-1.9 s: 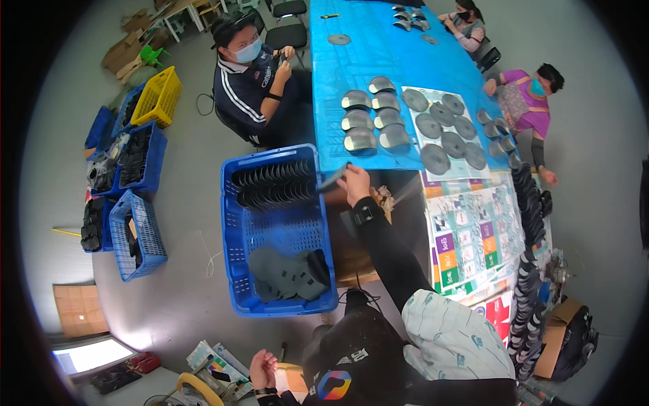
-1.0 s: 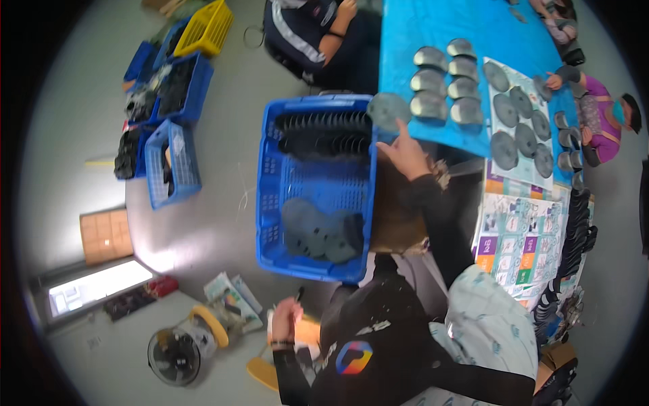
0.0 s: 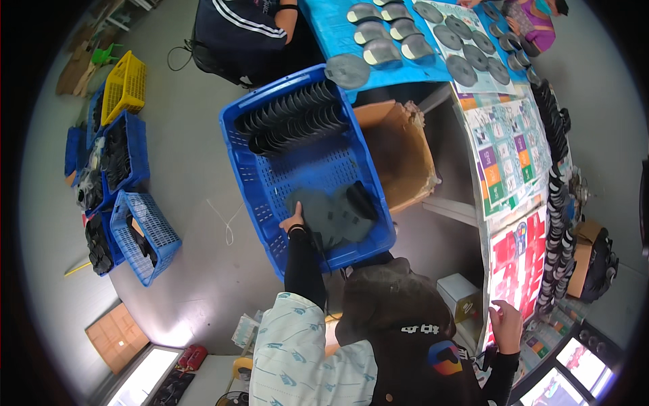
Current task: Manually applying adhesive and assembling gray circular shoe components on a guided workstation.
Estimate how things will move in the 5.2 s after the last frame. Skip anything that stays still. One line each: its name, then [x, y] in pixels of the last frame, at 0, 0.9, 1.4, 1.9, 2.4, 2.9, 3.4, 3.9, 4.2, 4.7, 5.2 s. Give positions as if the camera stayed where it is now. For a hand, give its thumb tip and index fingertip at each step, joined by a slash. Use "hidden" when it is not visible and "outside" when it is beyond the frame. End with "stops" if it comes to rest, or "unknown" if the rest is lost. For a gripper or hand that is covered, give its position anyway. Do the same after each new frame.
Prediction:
stack of dark gray discs: [312, 210] [307, 212] [460, 267] [480, 266] [461, 257] [501, 274] [501, 289] [484, 268] [487, 269] [507, 292] [504, 281]
dark gray disc: hidden hidden hidden [509, 254] [501, 243] [511, 251] stops
dark gray disc: hidden hidden hidden hidden hidden hidden [516, 285] [504, 274] [499, 271] [508, 275] [508, 275]
left hand: [299, 201]/[283, 225] [296, 216]/[290, 209] [454, 261]/[454, 251] [481, 262]/[475, 252] [461, 254]/[452, 246] [508, 264]/[500, 260] [498, 289]/[497, 280] [485, 267]/[484, 257] [486, 269]/[486, 258] [512, 285]/[508, 279] [513, 275]/[509, 269]
right hand: [494, 310]/[497, 305] [490, 312]/[492, 306] [485, 279]/[487, 279] [511, 269]/[509, 268] [505, 254]/[506, 251] [515, 279]/[517, 268] [519, 293]/[517, 290] [509, 281]/[506, 279] [506, 278]/[502, 276] [523, 300]/[523, 292] [508, 321]/[507, 319]

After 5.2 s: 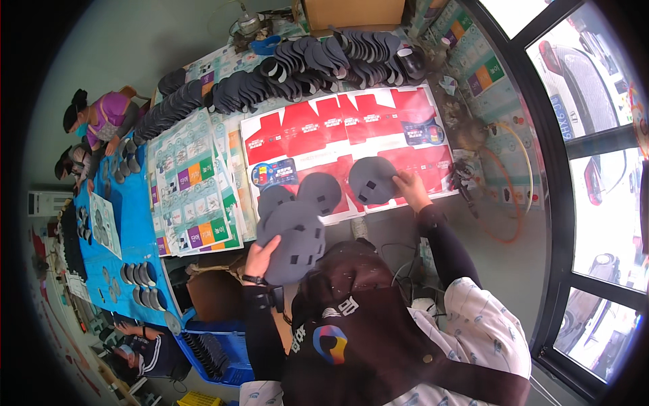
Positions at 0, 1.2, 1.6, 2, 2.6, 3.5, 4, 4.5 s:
stack of dark gray discs: [291, 242] [336, 212] [315, 219] [316, 220] [309, 214] [225, 253] [260, 201] [263, 222]
left hand: [277, 238]/[279, 231] [324, 207]/[324, 204] [304, 212]/[303, 205] [306, 214]/[304, 207] [292, 207]/[294, 200] [215, 251]/[220, 249] [254, 201]/[258, 196] [255, 215]/[258, 206]
right hand: [394, 178]/[391, 177] [371, 181]/[372, 181] [426, 169]/[423, 171] [416, 170]/[415, 172] [337, 192]/[340, 187] [280, 151]/[283, 150] [274, 180]/[275, 179] [323, 137]/[317, 130]

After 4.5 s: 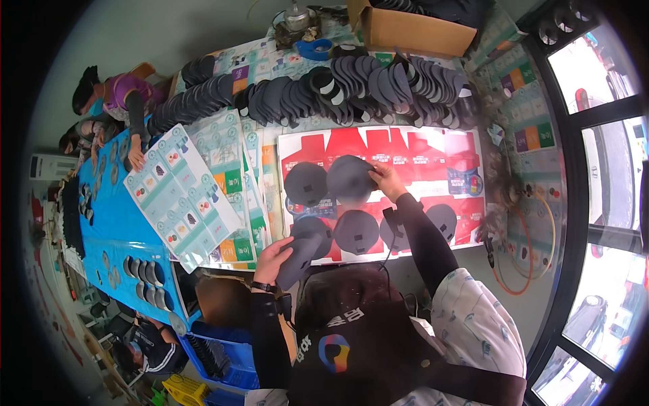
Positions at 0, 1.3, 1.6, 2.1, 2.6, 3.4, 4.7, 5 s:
stack of dark gray discs: [299, 258] [334, 220] [338, 218] hidden hidden hidden hidden hidden
dark gray disc: hidden [345, 235] [360, 226] [392, 177] [390, 179] [402, 181] stops
dark gray disc: hidden hidden hidden [320, 228] [318, 236] [446, 182] stops
left hand: [292, 251]/[294, 240] [332, 215]/[328, 202] [339, 210]/[333, 203] [307, 222]/[306, 215] [303, 233]/[303, 226] [317, 226]/[316, 216] [282, 349]/[284, 347] [280, 369]/[285, 373]
right hand: [369, 172]/[364, 163] [357, 221]/[350, 211] [376, 216]/[373, 213] [409, 175]/[406, 173] [407, 175]/[405, 172] [449, 184]/[448, 176] [481, 206]/[482, 202] [445, 227]/[444, 224]

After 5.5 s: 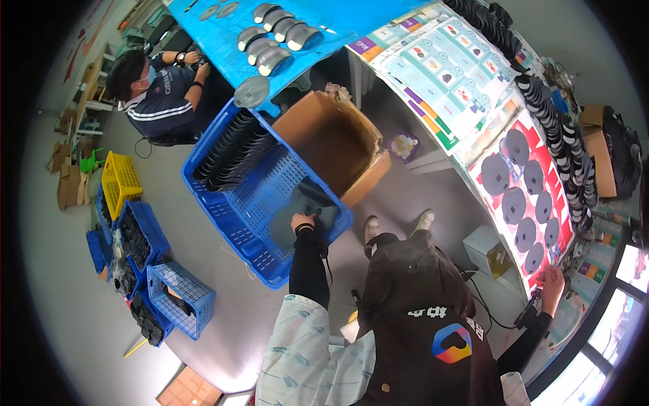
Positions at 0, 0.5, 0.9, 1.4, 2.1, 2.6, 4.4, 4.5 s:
dark gray disc: [312, 210] [319, 214] [534, 266] [557, 265] [552, 259] stops
left hand: [316, 213]/[302, 217] [304, 224]/[299, 226] [512, 252]/[503, 248] [536, 244]/[533, 239] [530, 227]/[525, 224] [506, 196]/[502, 190] [419, 116]/[415, 117] [426, 124]/[422, 126]
right hand: [549, 268]/[547, 269] [543, 288]/[542, 287] [529, 274]/[525, 253] [550, 265]/[551, 263] [545, 260]/[545, 257] [549, 258]/[545, 255] [538, 278]/[539, 278] [535, 291]/[536, 292]

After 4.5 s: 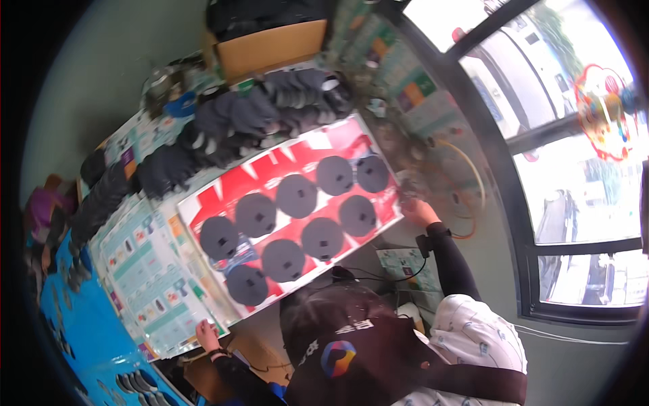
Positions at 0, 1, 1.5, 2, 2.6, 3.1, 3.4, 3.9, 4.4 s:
adhesive spray gun with hoses: [412, 193] [426, 213] [439, 227] [412, 217] [294, 277] [266, 281] [268, 284] [279, 276] [275, 278]
left hand: [204, 320]/[206, 320] [305, 237]/[312, 231] [365, 174]/[373, 179] [244, 266]/[243, 253] [272, 305]/[284, 304] [261, 363]/[265, 357] [262, 365]/[266, 359] unknown
right hand: [405, 213]/[407, 206] [433, 222]/[432, 214] [442, 230]/[441, 223] [421, 227]/[413, 222] [305, 293]/[291, 279] [269, 290]/[264, 286] [269, 292]/[262, 289] [281, 286]/[276, 279] [276, 292]/[275, 282]

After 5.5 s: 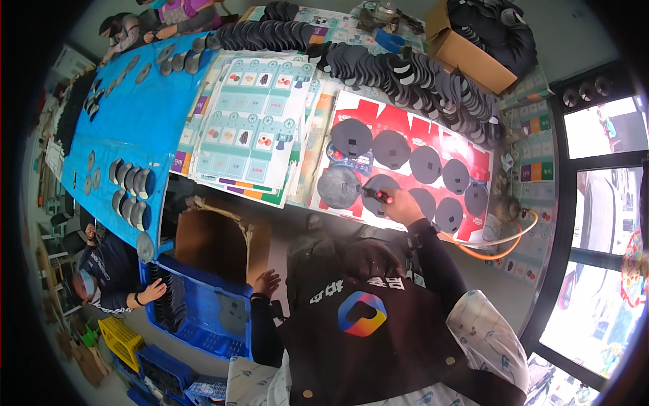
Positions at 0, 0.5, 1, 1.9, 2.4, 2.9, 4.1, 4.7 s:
adhesive spray gun with hoses: [374, 194] [370, 195] [382, 142] [385, 147] [386, 147] [392, 149] [423, 164] [414, 162]
left hand: [269, 271]/[275, 269] [271, 266]/[278, 266] [271, 276]/[279, 273] [271, 268]/[277, 267] [274, 269]/[282, 267] [277, 273]/[283, 271] [281, 264]/[287, 262] [280, 260]/[286, 259]
right hand: [382, 203]/[382, 198] [375, 205]/[374, 198] [385, 151]/[383, 142] [389, 149]/[388, 146] [388, 155]/[386, 149] [393, 155]/[394, 150] [428, 166]/[425, 163] [419, 169]/[417, 164]

